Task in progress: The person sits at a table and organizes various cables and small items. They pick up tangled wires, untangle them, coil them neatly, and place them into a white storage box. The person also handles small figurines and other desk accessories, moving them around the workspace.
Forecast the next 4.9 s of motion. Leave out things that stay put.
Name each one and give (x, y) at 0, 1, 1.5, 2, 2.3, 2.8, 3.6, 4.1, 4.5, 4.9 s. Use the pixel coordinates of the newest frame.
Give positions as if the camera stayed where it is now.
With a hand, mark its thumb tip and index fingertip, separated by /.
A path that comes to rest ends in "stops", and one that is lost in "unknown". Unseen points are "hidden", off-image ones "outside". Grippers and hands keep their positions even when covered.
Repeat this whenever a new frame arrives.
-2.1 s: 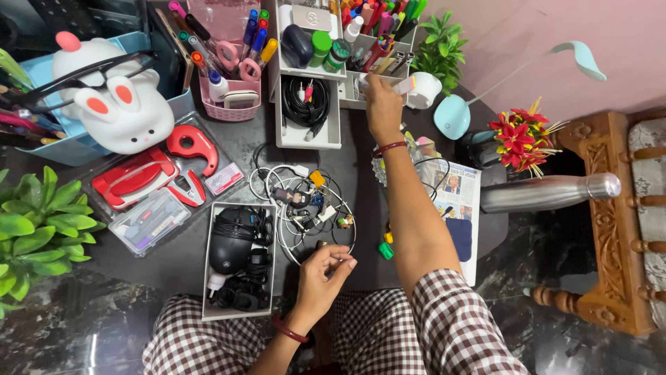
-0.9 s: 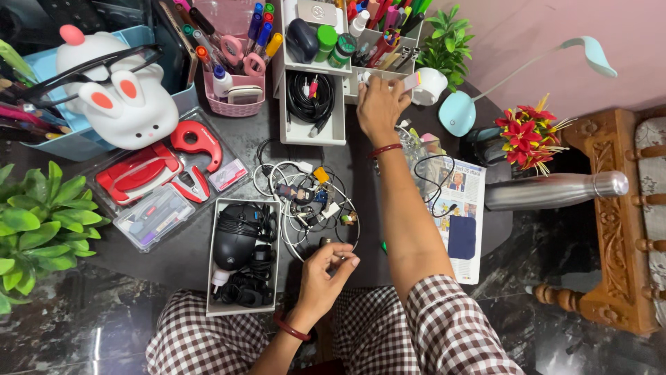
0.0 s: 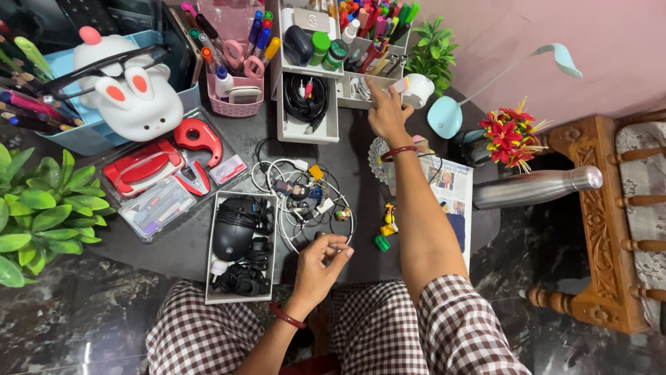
short white USB cable: (284, 160) (284, 160) (284, 160) (284, 160) (284, 163) (319, 176) (309, 264) (291, 274) (323, 176) (308, 118)
left hand: (349, 252)/(345, 240) (348, 249)/(344, 237) (344, 249)/(341, 239) (337, 251)/(335, 244) (331, 251)/(328, 245) (324, 251)/(320, 241) (286, 275)/(296, 267) (277, 310)/(278, 299) (265, 263)/(257, 250) (274, 250)/(269, 241)
right hand: (374, 112)/(368, 80) (363, 107)/(364, 77) (385, 114)/(383, 79) (323, 182)/(323, 175) (301, 172)/(300, 157) (338, 194)/(344, 187) (322, 277)/(325, 266) (296, 281)/(299, 260) (343, 196)/(347, 187) (329, 132)/(335, 126)

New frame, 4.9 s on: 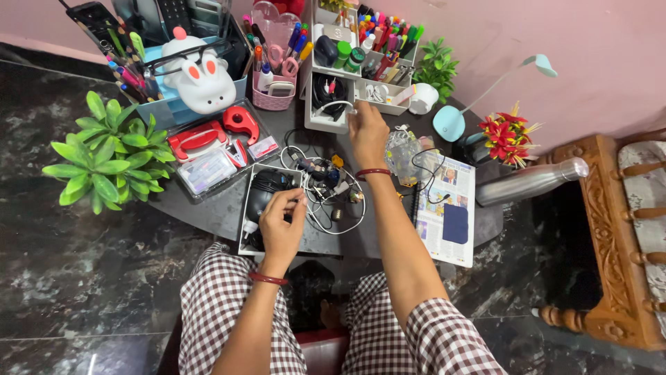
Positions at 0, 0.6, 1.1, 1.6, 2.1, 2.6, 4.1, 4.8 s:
short white USB cable: (334, 103) (329, 113) (330, 121) stops
long white cable: (328, 204) (328, 204) (328, 204) (328, 204) (326, 204) (341, 214) (350, 277) (345, 245)
left hand: (304, 199)/(301, 191) (305, 198)/(302, 190) (297, 196)/(296, 190) (291, 194)/(288, 189) (292, 196)/(290, 191) (310, 209)/(309, 204) (323, 213)/(341, 219) (343, 206)/(348, 209)
right hand: (351, 113)/(356, 107) (343, 120)/(347, 121) (349, 153)/(349, 149) (322, 174)/(314, 163) (343, 184)/(339, 177) (355, 250)/(354, 237) (398, 332)/(394, 328) (328, 225)/(335, 202)

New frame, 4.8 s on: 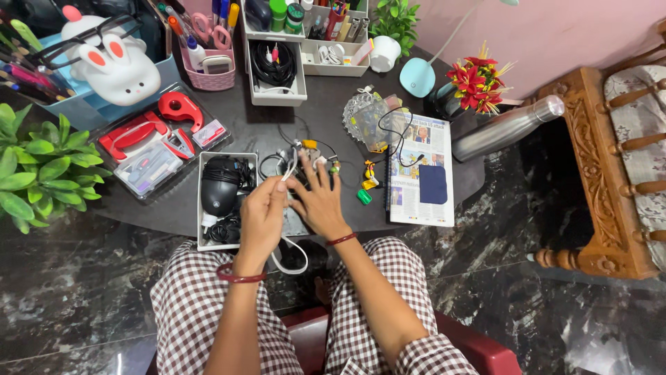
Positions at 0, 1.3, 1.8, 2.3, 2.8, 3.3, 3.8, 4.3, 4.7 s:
long white cable: (287, 224) (226, 236) (189, 273) (170, 299) (187, 329) (258, 357) (313, 293) (302, 288) (305, 289)
thin black cable: (273, 166) (273, 166) (290, 178) (278, 177) (299, 170) stops
left hand: (283, 182)/(293, 183) (147, 262)/(164, 265) (69, 331)/(98, 341) (43, 350)/(63, 352) (79, 355)/(77, 359) (190, 354)/(194, 362) (254, 239)/(278, 239) (283, 254)/(285, 250) (282, 252)/(286, 253)
right hand: (287, 202)/(290, 176) (291, 195)/(300, 164) (298, 190)/(311, 157) (287, 196)/(283, 173) (311, 183)/(308, 164) (293, 271)/(266, 241) (358, 264)/(327, 257) (337, 252)/(331, 259) (365, 248)/(364, 267)

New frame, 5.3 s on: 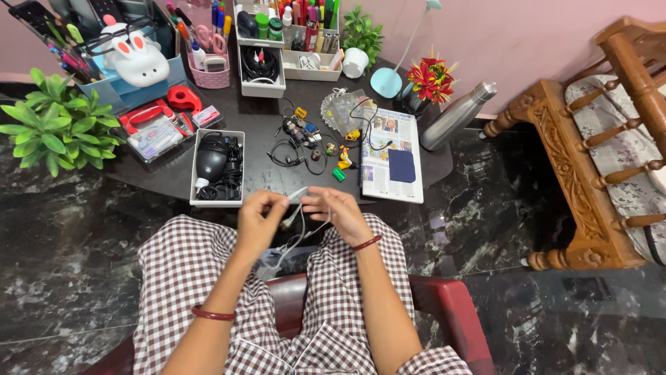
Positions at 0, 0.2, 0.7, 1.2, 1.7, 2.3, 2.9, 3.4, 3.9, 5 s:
long white cable: (293, 214) (308, 198) (299, 207) (291, 208) (274, 215) (312, 204) (254, 200) (270, 204) (311, 202) (273, 218)
left hand: (284, 201)/(283, 202) (312, 228)/(308, 225) (281, 207)/(287, 206) (260, 199)/(267, 198) (262, 200)/(261, 191) (297, 214)/(302, 223) (194, 181)/(201, 177) (242, 192)/(241, 184) (282, 218)/(286, 226) (258, 198)/(259, 186)
right hand: (325, 191)/(311, 188) (313, 198)/(302, 195) (323, 194)/(313, 196) (302, 208)/(307, 212) (286, 227)/(281, 223) (324, 191)/(326, 197) (286, 221)/(290, 221) (301, 218)/(298, 220) (337, 184)/(331, 193) (287, 234)/(293, 240)

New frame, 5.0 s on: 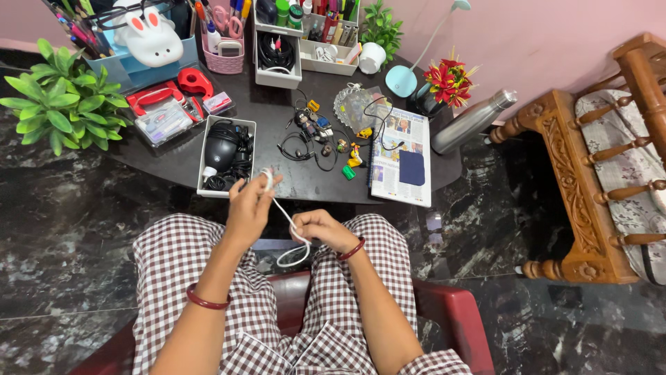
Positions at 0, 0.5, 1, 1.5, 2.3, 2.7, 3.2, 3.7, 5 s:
long white cable: (284, 214) (305, 196) (296, 199) (295, 209) (229, 184) (287, 197) (329, 209) (247, 173) (313, 194)
left hand: (270, 193)/(272, 180) (294, 211)/(298, 208) (280, 197)/(281, 193) (261, 191)/(272, 198) (170, 165)/(179, 160) (262, 193)/(266, 193) (308, 227)/(309, 233) (218, 170)/(235, 170) (314, 205)/(309, 201)
right hand: (297, 231)/(302, 238) (334, 194)/(331, 208) (308, 207)/(305, 215) (320, 214)/(316, 224) (342, 212)/(358, 224) (405, 204)/(393, 219) (405, 180)/(393, 177) (330, 201)/(331, 201) (364, 173)/(354, 177)

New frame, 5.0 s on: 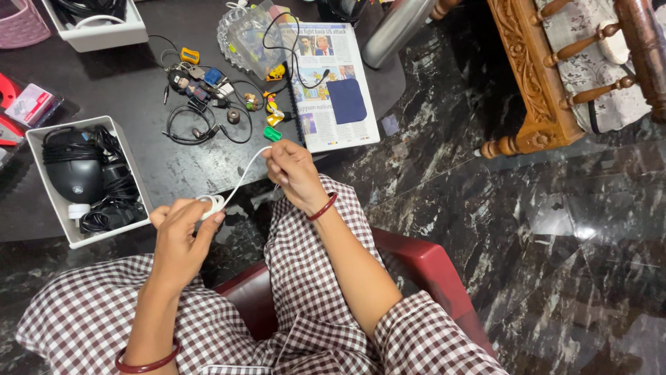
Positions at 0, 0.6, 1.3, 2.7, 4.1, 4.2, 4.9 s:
long white cable: (215, 202) (167, 199) (171, 207) (127, 198) (219, 223) (210, 219) (131, 196)
left hand: (220, 217)/(215, 211) (135, 206)/(157, 212) (178, 218)/(179, 199) (104, 214)/(119, 190) (200, 226)/(222, 232) (186, 225)/(212, 228) (88, 218)/(127, 186)
right hand: (276, 149)/(266, 158) (226, 197)/(227, 197) (211, 246)/(204, 239) (204, 208)/(204, 207) (234, 213)/(230, 202) (231, 208)/(228, 200) (206, 225)/(201, 216)

